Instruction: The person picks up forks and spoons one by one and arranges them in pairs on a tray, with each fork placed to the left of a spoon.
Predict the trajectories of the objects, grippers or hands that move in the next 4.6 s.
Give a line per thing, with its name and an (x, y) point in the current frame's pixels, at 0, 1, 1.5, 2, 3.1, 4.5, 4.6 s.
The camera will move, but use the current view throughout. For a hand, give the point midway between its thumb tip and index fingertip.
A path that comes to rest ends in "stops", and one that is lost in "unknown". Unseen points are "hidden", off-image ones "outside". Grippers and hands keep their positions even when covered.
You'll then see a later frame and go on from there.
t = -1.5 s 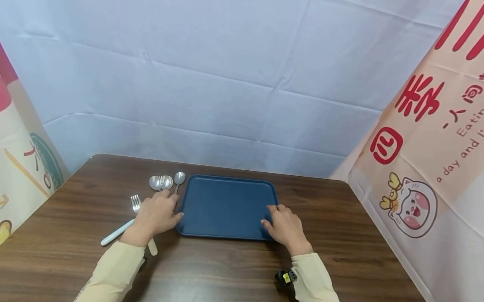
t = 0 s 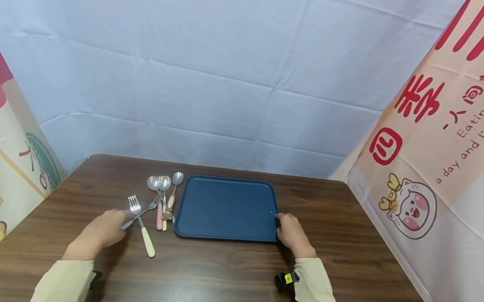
fork with light blue handle: (132, 221) (131, 222) (131, 222) (132, 221) (132, 215) (165, 206) (166, 206)
left hand: (132, 227) (121, 233) (121, 231) (120, 230) (122, 225) (162, 219) (165, 220)

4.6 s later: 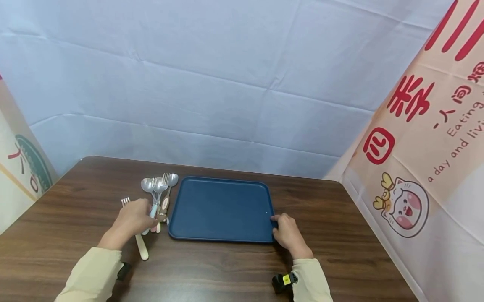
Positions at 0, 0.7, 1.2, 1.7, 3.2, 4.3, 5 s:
fork with light blue handle: (156, 206) (170, 204) (178, 204) (182, 204) stops
left hand: (159, 221) (170, 219) (178, 218) (184, 219) (188, 218) (189, 217) (183, 210)

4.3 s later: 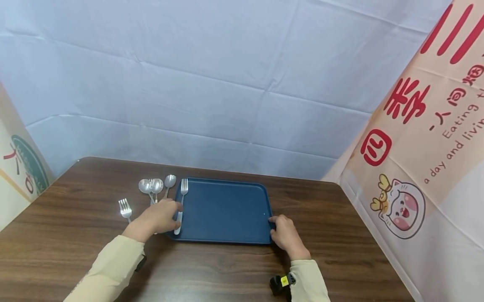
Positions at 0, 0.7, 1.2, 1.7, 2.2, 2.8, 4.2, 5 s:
spoon with bear handle: (166, 196) (166, 196) (166, 196) (166, 196) (166, 196) (167, 195) (167, 195) (180, 196)
left hand: (186, 218) (181, 211) (174, 206) (173, 204) (173, 207) (172, 209) (173, 209) (186, 207)

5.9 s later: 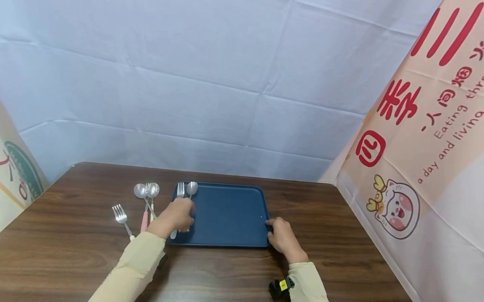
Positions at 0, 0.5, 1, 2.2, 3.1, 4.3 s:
left hand: (198, 215) (197, 223) (197, 225) (201, 220) (189, 216) (156, 223)

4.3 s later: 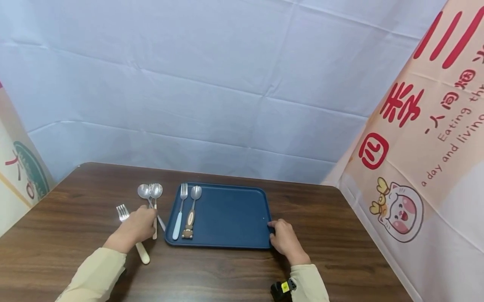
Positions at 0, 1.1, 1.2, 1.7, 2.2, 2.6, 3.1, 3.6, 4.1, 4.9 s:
fork with pink handle: (149, 211) (145, 211) (142, 211) (135, 207) (128, 204) (127, 205) (129, 205) (139, 206) (152, 207) (167, 207)
left hand: (159, 224) (151, 225) (149, 225) (142, 221) (135, 218) (134, 219) (136, 219) (145, 222) (157, 223) (170, 222)

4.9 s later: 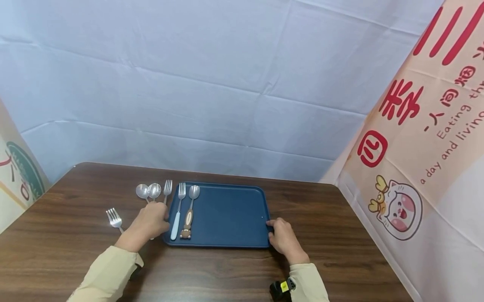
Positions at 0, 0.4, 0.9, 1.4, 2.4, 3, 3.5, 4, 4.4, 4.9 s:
fork with pink handle: (164, 207) (174, 207) (185, 208) (194, 210) (210, 213) stops
left hand: (168, 222) (179, 223) (189, 226) (201, 226) (217, 229) (219, 231) (221, 232) stops

